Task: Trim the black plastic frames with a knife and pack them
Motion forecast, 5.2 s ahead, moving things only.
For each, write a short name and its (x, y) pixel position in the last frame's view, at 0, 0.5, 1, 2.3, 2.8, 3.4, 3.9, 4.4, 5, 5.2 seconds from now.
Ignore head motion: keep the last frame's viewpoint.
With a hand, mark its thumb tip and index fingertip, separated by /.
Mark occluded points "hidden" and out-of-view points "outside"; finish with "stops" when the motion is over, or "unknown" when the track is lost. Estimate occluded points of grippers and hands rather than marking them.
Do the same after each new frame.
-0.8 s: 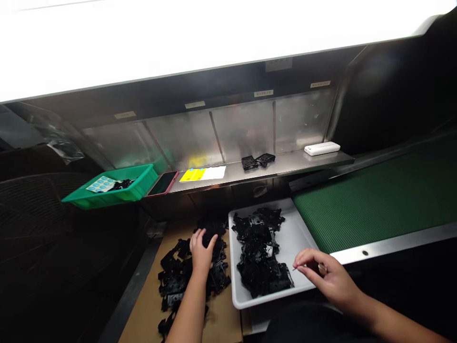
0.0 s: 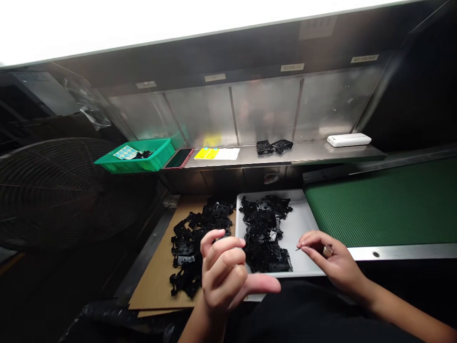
small metal trimming knife: (321, 251) (346, 253) (356, 268) (350, 281) (242, 214) (221, 241) (202, 266) (205, 257) (215, 272) (219, 291)
black plastic frame: hidden hidden hidden hidden hidden (192, 288) (182, 290) (188, 287) (204, 284) (208, 285)
left hand: (279, 285)/(244, 286) (275, 274)/(275, 287) (293, 294)/(298, 310) (322, 298)/(318, 307) (192, 298)/(190, 310) (171, 306)/(175, 286) (172, 286)/(185, 282) (167, 283)/(196, 281) (206, 302)/(184, 259) (217, 304)/(184, 262)
right hand: (304, 248)/(303, 249) (327, 252)/(323, 255) (337, 265)/(332, 270) (333, 277)/(328, 276) (233, 212)/(233, 214) (206, 163)/(209, 157) (193, 267)/(191, 267) (185, 270)/(188, 265) (220, 271)/(211, 273) (225, 291)/(225, 294)

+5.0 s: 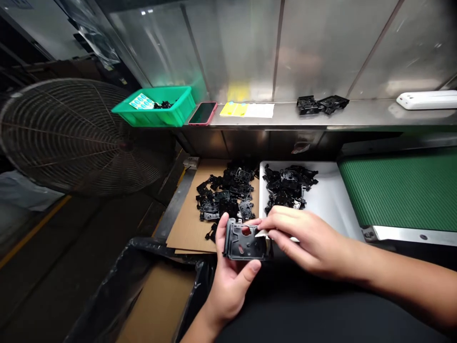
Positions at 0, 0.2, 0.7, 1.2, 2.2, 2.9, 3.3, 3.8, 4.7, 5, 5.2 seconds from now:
small metal trimming knife: (266, 233) (274, 252) (298, 258) (303, 268) (253, 269) (236, 251) (249, 264) (279, 237) (335, 228) (325, 224) (317, 221)
black plastic frame: (245, 241) (253, 243) (279, 253) (286, 262) (216, 262) (194, 283) (200, 262) (233, 239) (288, 238) (281, 235) (268, 233)
left hand: (253, 258)/(221, 216) (266, 261)/(226, 220) (298, 270)/(252, 230) (306, 282)/(262, 237) (189, 306)/(197, 231) (197, 340)/(180, 246) (200, 290)/(193, 235) (228, 246)/(235, 225) (310, 280)/(276, 233) (298, 266)/(280, 237) (285, 262)/(239, 221)
right hand: (272, 234)/(261, 235) (282, 253)/(280, 256) (309, 262)/(314, 266) (313, 272)/(322, 276) (231, 310)/(232, 272) (207, 285)/(200, 242) (215, 286)/(213, 263) (248, 252)/(254, 240) (321, 253)/(310, 232) (312, 245)/(303, 229) (300, 244)/(293, 228)

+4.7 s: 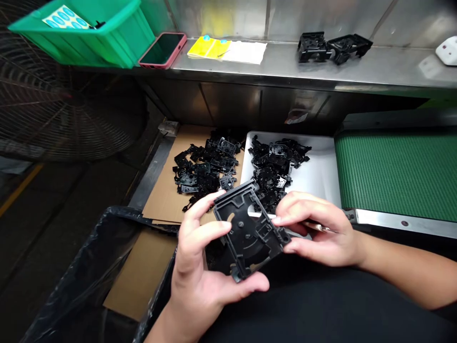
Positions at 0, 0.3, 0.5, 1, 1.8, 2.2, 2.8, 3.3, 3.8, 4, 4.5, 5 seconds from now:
small metal trimming knife: (308, 224) (298, 217) (287, 213) (201, 243) (117, 289) (166, 265) (197, 218) (196, 225) (243, 212) (251, 207) (223, 220) (189, 236)
black plastic frame: (248, 231) (241, 225) (221, 224) (132, 258) (125, 278) (174, 250) (175, 245) (175, 245) (175, 245) hidden hidden hidden
black plastic frame: hidden hidden hidden hidden (195, 214) (195, 214) (192, 208) (172, 213) (211, 201) (214, 212) (189, 218) (171, 233)
left hand: (264, 283)/(226, 227) (256, 262)/(233, 232) (242, 256)/(177, 208) (164, 285)/(82, 240) (126, 276)/(124, 272) (169, 245)/(169, 244) (157, 250)/(160, 248) (156, 222)/(173, 199) (191, 211)/(194, 190) (187, 213)/(195, 188) (189, 239)/(159, 189) (175, 265)/(150, 197)
right hand: (284, 254)/(273, 228) (276, 241)/(266, 222) (261, 240)/(253, 221) (169, 274)/(161, 254) (107, 302)/(106, 294) (161, 271)/(159, 270) (188, 221)/(194, 218) (175, 218)/(189, 215) (224, 212)/(229, 203) (228, 211)/(227, 183) (228, 196)/(212, 194) (193, 243)/(202, 242)

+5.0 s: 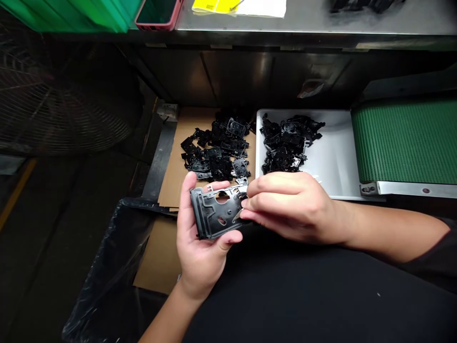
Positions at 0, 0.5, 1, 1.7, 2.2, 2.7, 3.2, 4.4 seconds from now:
small metal trimming knife: (240, 212) (241, 217) (286, 204) (298, 180) (292, 174) (294, 177) (296, 202) (251, 220)
black plastic frame: (219, 211) (220, 213) (230, 210) (237, 211) (237, 182) (238, 188) (229, 209) (183, 232)
left hand: (238, 239)/(190, 177) (231, 244)/(191, 179) (238, 264)/(196, 173) (254, 250)/(181, 178) (230, 185)/(209, 160) (232, 192)/(214, 165) (249, 244)/(183, 186) (214, 285)/(115, 226)
right hand: (248, 218)/(253, 216) (251, 217)/(249, 212) (256, 240)/(254, 209) (268, 208)/(252, 174) (255, 190)/(258, 183) (258, 195)/(260, 189) (264, 224)/(255, 209) (224, 246)/(210, 228)

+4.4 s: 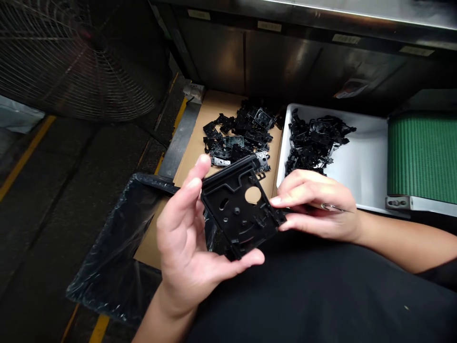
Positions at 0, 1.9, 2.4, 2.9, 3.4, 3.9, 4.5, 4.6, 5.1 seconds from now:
small metal trimming knife: (323, 206) (280, 213) (270, 216) (230, 217) (156, 238) (110, 262) (126, 261) (165, 247) (305, 184)
black plastic frame: (241, 208) (200, 218) (184, 223) (146, 230) (72, 255) (38, 273) (63, 271) (107, 247) (254, 172)
right hand: (282, 229)/(272, 208) (241, 235)/(233, 216) (229, 248)/(225, 223) (189, 254)/(186, 231) (117, 279)/(115, 254) (72, 303)/(74, 275) (94, 300)/(103, 270) (136, 279)/(139, 253) (271, 202)/(276, 184)

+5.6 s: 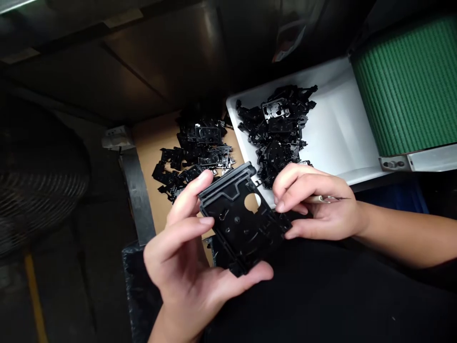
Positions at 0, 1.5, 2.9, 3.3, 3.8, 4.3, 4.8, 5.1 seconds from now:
small metal trimming knife: (319, 199) (341, 219) (360, 260) (350, 274) outside outside outside (202, 299)
black plastic frame: (242, 219) (235, 263) (244, 313) outside outside outside outside (194, 273)
right hand: (285, 241)/(280, 218) (300, 276)/(285, 246) (313, 331)/(298, 294) outside/(290, 316) outside outside outside (199, 308)/(196, 305)

